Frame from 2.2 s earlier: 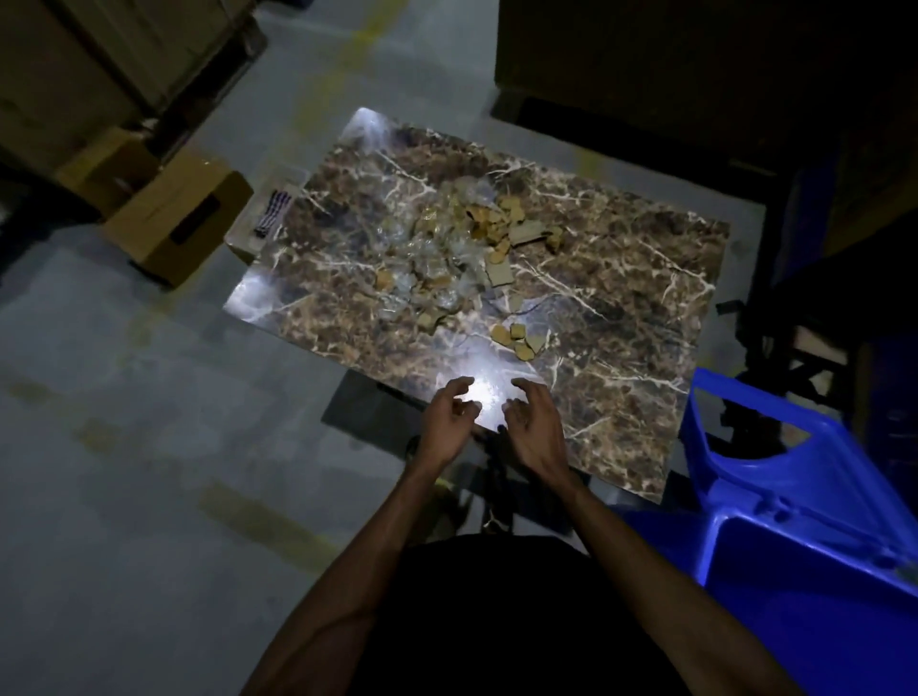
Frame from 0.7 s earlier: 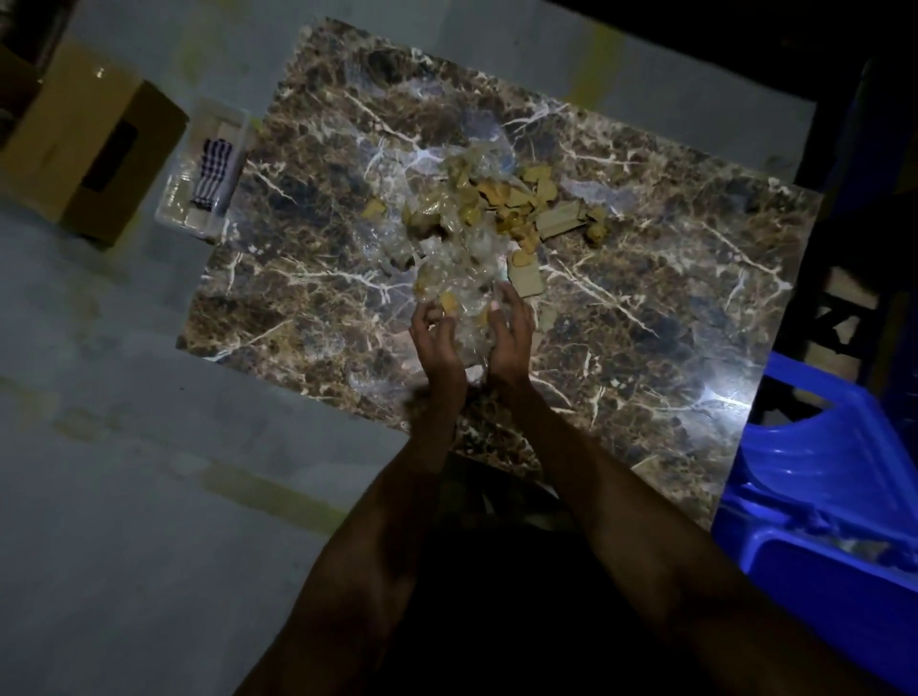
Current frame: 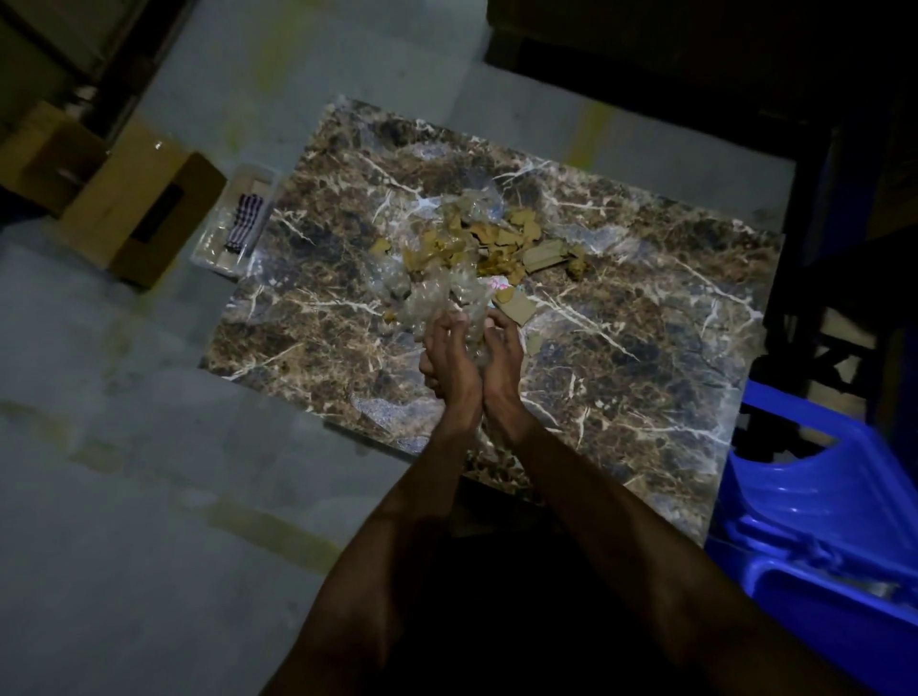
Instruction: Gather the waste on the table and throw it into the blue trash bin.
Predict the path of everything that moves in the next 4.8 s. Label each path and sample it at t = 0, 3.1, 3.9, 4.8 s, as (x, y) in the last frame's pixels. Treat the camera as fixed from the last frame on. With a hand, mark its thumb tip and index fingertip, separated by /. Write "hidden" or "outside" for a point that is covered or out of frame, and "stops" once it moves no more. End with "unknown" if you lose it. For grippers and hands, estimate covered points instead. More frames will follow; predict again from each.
bunch of clear plastic and cardboard scraps: (470, 327) outside outside outside
left hand: (463, 319)/(468, 315) outside outside outside
right hand: (485, 326)/(482, 312) outside outside outside

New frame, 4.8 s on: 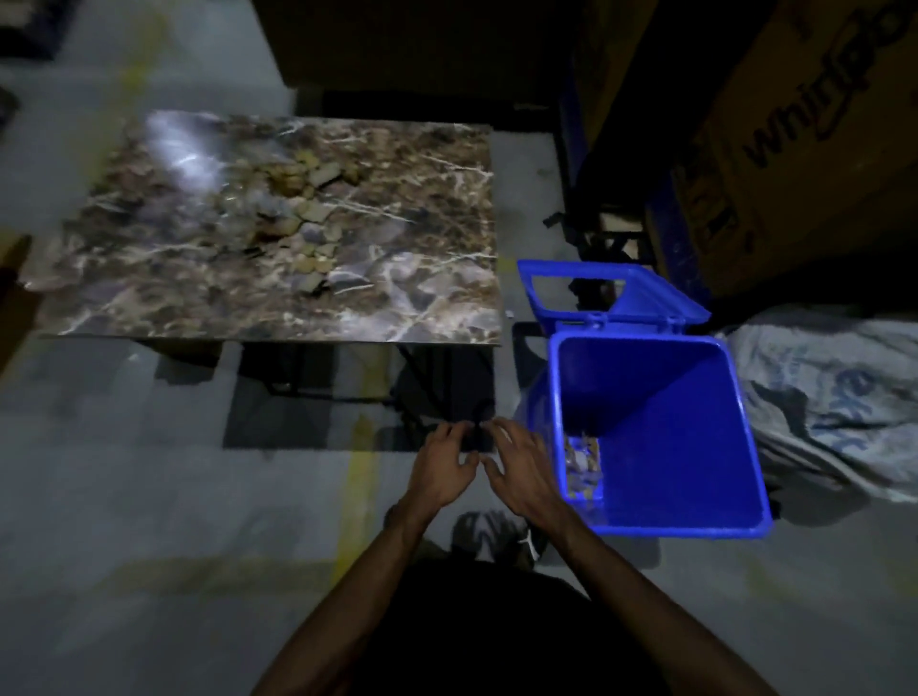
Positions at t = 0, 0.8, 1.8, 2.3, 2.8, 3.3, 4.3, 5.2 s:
bunch of brown cardboard scraps: (313, 247) (313, 247) (311, 232) (303, 213) (299, 213) (302, 225) (285, 196) (387, 280)
left hand: (476, 455)/(469, 430) (306, 328)/(299, 314) (298, 261)/(289, 250) (291, 233)/(283, 217) (274, 248)/(269, 240) (288, 232)/(272, 235) (286, 202)/(286, 185) (394, 289)/(400, 271)
right hand: (489, 460)/(488, 429) (323, 313)/(325, 306) (328, 252)/(329, 238) (307, 181)/(324, 170) (319, 184)/(322, 178) (314, 210)/(316, 203) (290, 201)/(289, 195) (395, 281)/(399, 271)

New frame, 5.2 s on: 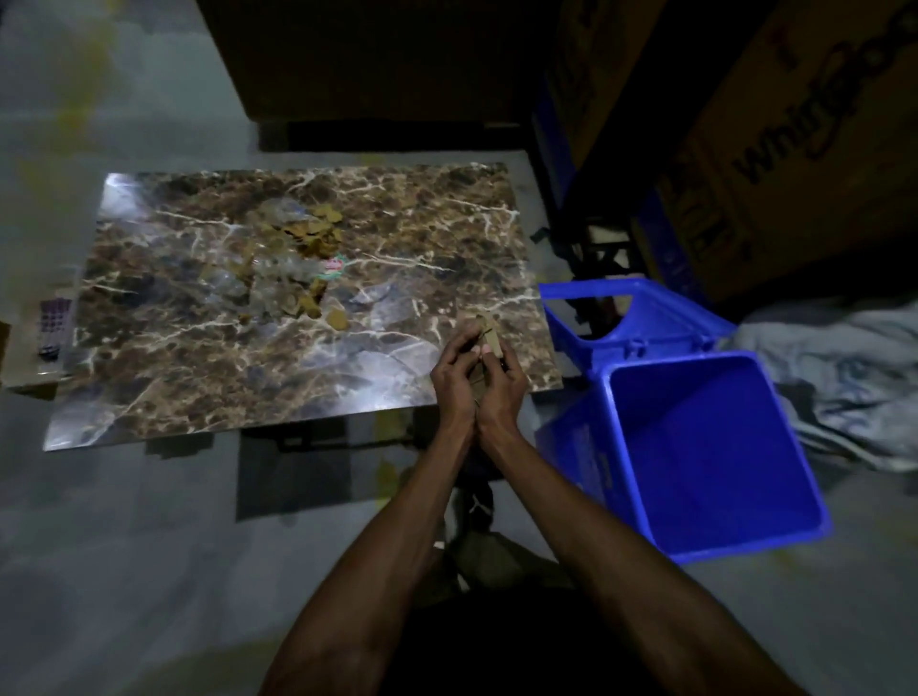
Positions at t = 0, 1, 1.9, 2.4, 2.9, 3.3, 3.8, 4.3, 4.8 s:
bunch of brown cardboard scraps: (480, 356) (613, 468) (624, 465) stops
left hand: (477, 359)/(482, 340) (715, 454)/(703, 455) (678, 487)/(671, 471) (521, 553)/(508, 536) (403, 494)/(389, 483) (349, 422)/(339, 412) (282, 366)/(281, 354) (245, 322)/(246, 321) (285, 287)/(284, 283)
right hand: (482, 353)/(482, 341) (721, 461)/(710, 455) (690, 483)/(677, 475) (546, 554)/(531, 529) (411, 482)/(397, 458) (367, 387)/(360, 372) (344, 362)/(346, 350) (307, 309)/(308, 312) (299, 259)/(308, 258)

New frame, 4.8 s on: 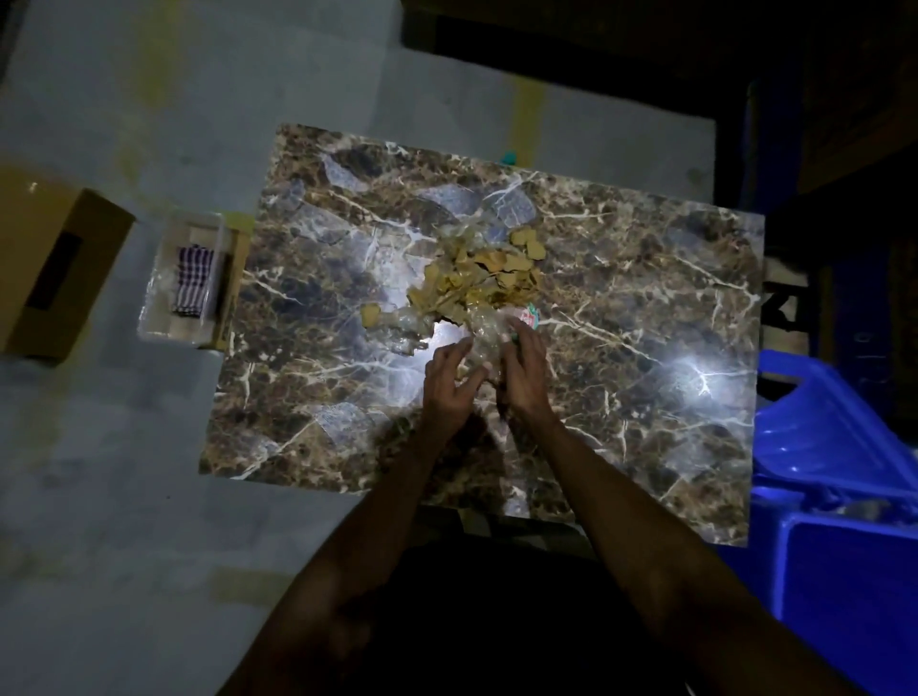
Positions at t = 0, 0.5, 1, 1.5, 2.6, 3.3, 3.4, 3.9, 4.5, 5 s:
bunch of crumpled clear plastic: (488, 342) (497, 341) (500, 338) (512, 327) hidden (902, 664) (901, 658) (808, 601) (732, 590) (732, 590)
left hand: (483, 365)/(473, 345) (496, 349)/(480, 330) (524, 347)/(499, 342) (526, 372)/(510, 344) unknown
right hand: (508, 335)/(508, 322) (519, 350)/(517, 327) (524, 350)/(526, 326) (540, 380)/(537, 354) unknown

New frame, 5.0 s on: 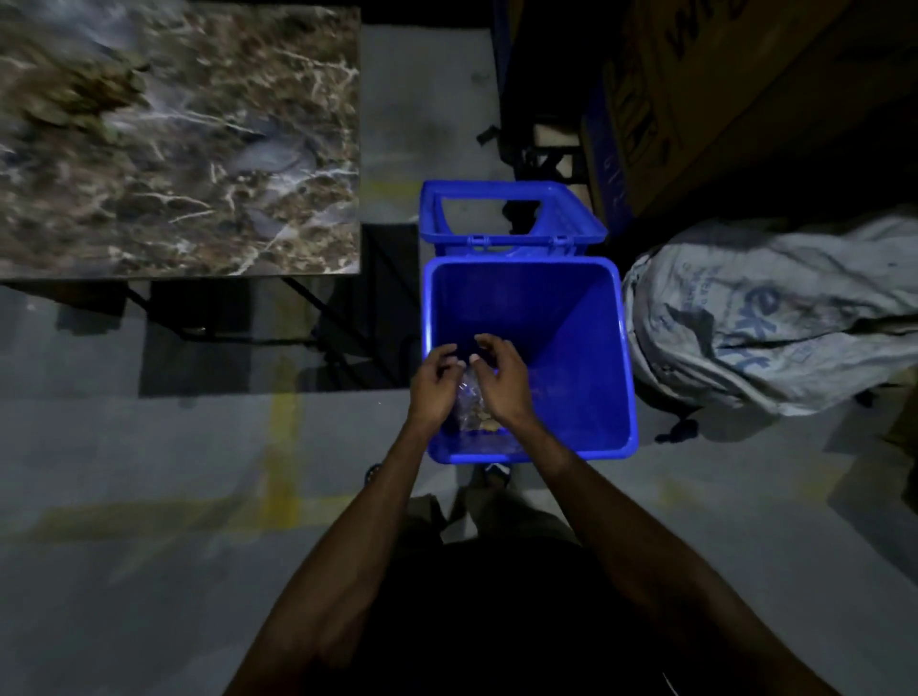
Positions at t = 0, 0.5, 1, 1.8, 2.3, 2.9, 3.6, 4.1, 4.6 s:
bunch of cardboard bits and plastic: (79, 98) (79, 98) (79, 98) (79, 98) (79, 98) (58, 117) (59, 124) outside outside
left hand: (459, 371)/(456, 355) (262, 392)/(255, 372) (139, 358)/(127, 342) (97, 214)/(93, 198) (10, 144)/outside outside (10, 104)/(20, 103) outside outside
right hand: (476, 359)/(478, 344) (254, 390)/(252, 359) (140, 344)/(131, 323) (103, 204)/(94, 188) (41, 125)/(54, 113) (34, 107)/(44, 98) (8, 98)/(20, 101) outside outside

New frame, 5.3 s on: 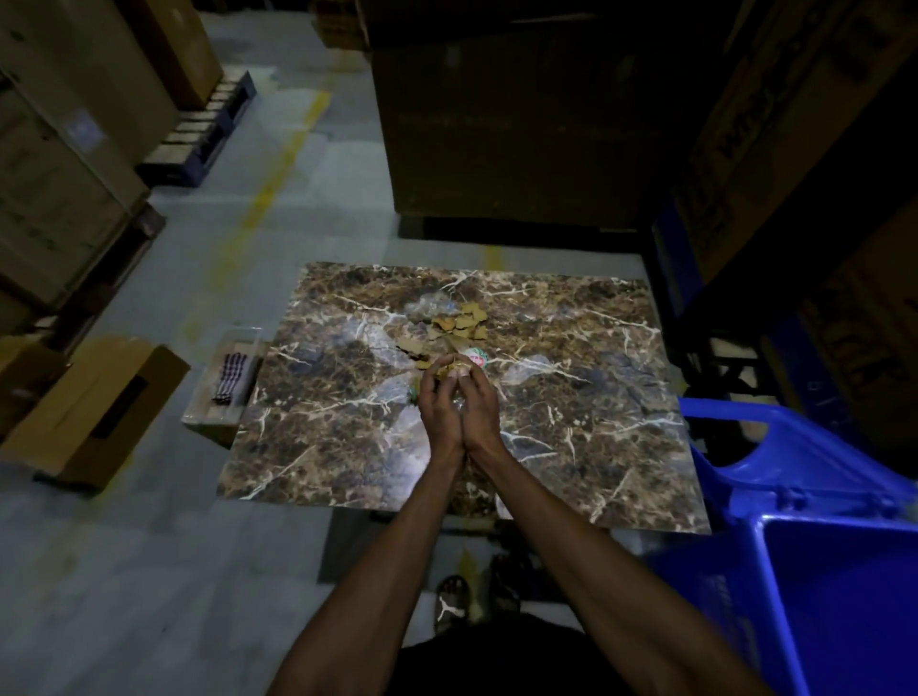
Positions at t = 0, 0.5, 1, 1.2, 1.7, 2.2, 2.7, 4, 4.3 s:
bunch of cardboard bits and plastic: (455, 373) (578, 409) (840, 540) outside outside outside (906, 664) hidden hidden
left hand: (447, 377)/(448, 364) (575, 411)/(578, 398) (852, 559)/(856, 546) outside outside outside (877, 647)/(873, 639) outside (499, 653)/(483, 637)

